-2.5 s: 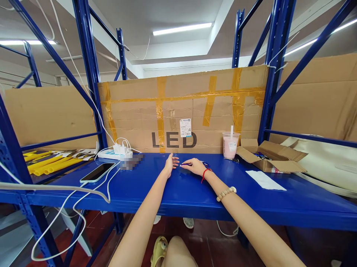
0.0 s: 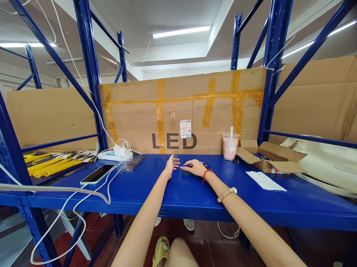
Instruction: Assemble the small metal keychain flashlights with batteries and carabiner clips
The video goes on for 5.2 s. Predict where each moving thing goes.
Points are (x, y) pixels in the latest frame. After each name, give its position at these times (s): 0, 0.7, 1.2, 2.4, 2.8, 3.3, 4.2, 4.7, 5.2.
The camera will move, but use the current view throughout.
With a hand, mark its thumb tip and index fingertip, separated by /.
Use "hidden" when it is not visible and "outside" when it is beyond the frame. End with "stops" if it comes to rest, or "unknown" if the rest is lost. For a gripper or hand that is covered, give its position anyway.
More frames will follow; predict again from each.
right hand: (182, 167)/(182, 168) (182, 165)/(183, 167) (183, 163)/(182, 164) (182, 164)/(182, 166) (182, 162)/(184, 169) (182, 164)/(183, 167) (181, 168)/(183, 170) (184, 161)/(184, 168) (187, 163)/(190, 166)

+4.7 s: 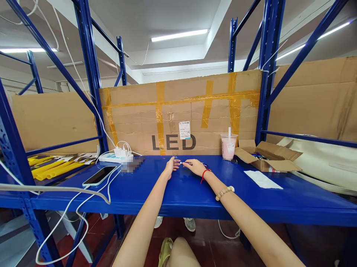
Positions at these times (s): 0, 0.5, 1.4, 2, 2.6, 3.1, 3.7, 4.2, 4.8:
small magenta metal flashlight: (187, 164) (192, 163) (192, 164) (185, 165) (187, 166) (187, 166) (186, 169) (182, 170) (183, 165)
bunch of small magenta flashlights: hidden hidden hidden (178, 164) (180, 166) (179, 165) (173, 166) (168, 165) (162, 167)
left hand: (174, 157)/(181, 161) (174, 157)/(181, 161) (172, 156)/(178, 159) (180, 165)/(181, 163) (178, 166)/(183, 165) (181, 167)/(182, 166) (173, 165)/(172, 166) (169, 161)/(168, 161) (182, 167)/(181, 167)
right hand: (183, 162)/(184, 168) (186, 163)/(190, 167) (189, 166)/(190, 163) (183, 172)/(181, 165) (187, 170)/(186, 165) (187, 170)/(185, 165) (190, 168)/(190, 165) (186, 170)/(182, 165) (187, 161)/(185, 160)

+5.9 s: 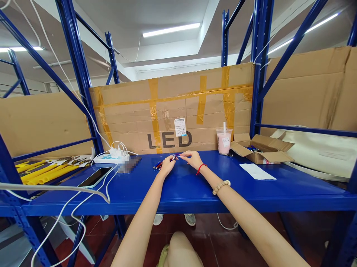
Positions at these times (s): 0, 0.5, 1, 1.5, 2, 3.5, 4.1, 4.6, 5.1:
small magenta metal flashlight: (175, 158) (177, 158) (178, 161) (179, 161) (178, 158) (176, 161) (175, 161) (177, 165) (180, 166)
left hand: (175, 160)/(178, 160) (174, 156)/(176, 163) (176, 158)/(177, 164) (176, 157)/(177, 164) (177, 156)/(178, 161) (182, 160)/(182, 164) (180, 159)/(181, 164) (180, 164)/(182, 163) (179, 165)/(183, 165)
right hand: (181, 157)/(179, 156) (179, 160)/(178, 157) (178, 166)/(178, 169) (179, 163)/(177, 166) (179, 158)/(179, 163) (179, 155)/(180, 158) (184, 152)/(183, 155) (188, 162)/(188, 163) (189, 163)/(189, 162)

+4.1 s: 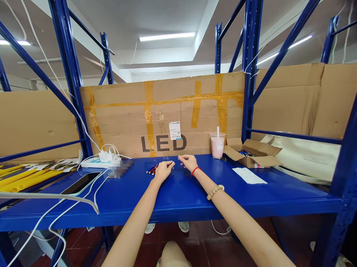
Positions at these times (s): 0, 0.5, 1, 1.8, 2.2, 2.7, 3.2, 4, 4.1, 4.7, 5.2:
small magenta metal flashlight: (169, 165) (171, 169) (174, 170) hidden hidden hidden hidden hidden hidden hidden hidden
small magenta metal flashlight: hidden hidden hidden (178, 166) (175, 170) (173, 160) (173, 161) (175, 163) (175, 165) (173, 165) (174, 161)
left hand: (174, 163)/(175, 168) (174, 168)/(176, 168) (173, 170)/(178, 169) (162, 165)/(161, 163) (159, 169)/(158, 167) (169, 160)/(171, 159) (172, 161)/(174, 161) (168, 161)/(169, 167) (169, 162)/(170, 167) (170, 162)/(171, 169) (172, 163)/(174, 166)
right hand: (179, 156)/(178, 159) (182, 167)/(183, 168) (183, 167)/(183, 167) (176, 168)/(175, 166) (172, 173)/(170, 173) (178, 160)/(174, 163) (177, 155)/(175, 157) (172, 166)/(169, 166) (172, 167)/(170, 168) (173, 166)/(173, 172) (176, 159)/(172, 161)

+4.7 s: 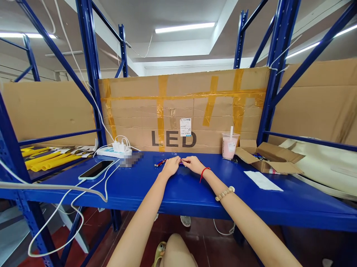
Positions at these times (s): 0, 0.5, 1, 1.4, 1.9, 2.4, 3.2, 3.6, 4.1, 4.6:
left hand: (179, 158)/(179, 164) (181, 159)/(182, 162) (185, 164)/(184, 167) (184, 164)/(183, 166) (184, 164)/(182, 166) (184, 163)/(182, 166) (184, 162)/(185, 163) (182, 157)/(182, 161) (182, 158)/(182, 163) (180, 166)/(183, 165)
right hand: (182, 162)/(182, 167) (185, 156)/(181, 157) (192, 152)/(188, 156) (198, 156)/(196, 159) (202, 156)/(199, 156) (200, 164)/(195, 163) (185, 155)/(186, 160) (184, 156)/(183, 157) (188, 157)/(186, 158) (188, 165)/(187, 165)

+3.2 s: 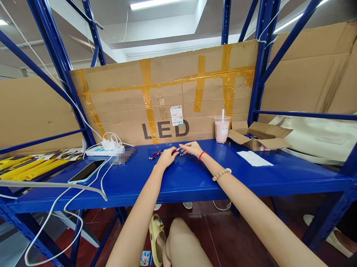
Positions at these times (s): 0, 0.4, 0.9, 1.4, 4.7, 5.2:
right hand: (178, 145)/(180, 149) (177, 146)/(176, 146) (182, 146)/(180, 147) (183, 154)/(182, 154) (187, 147)/(184, 146) (186, 148)/(184, 147)

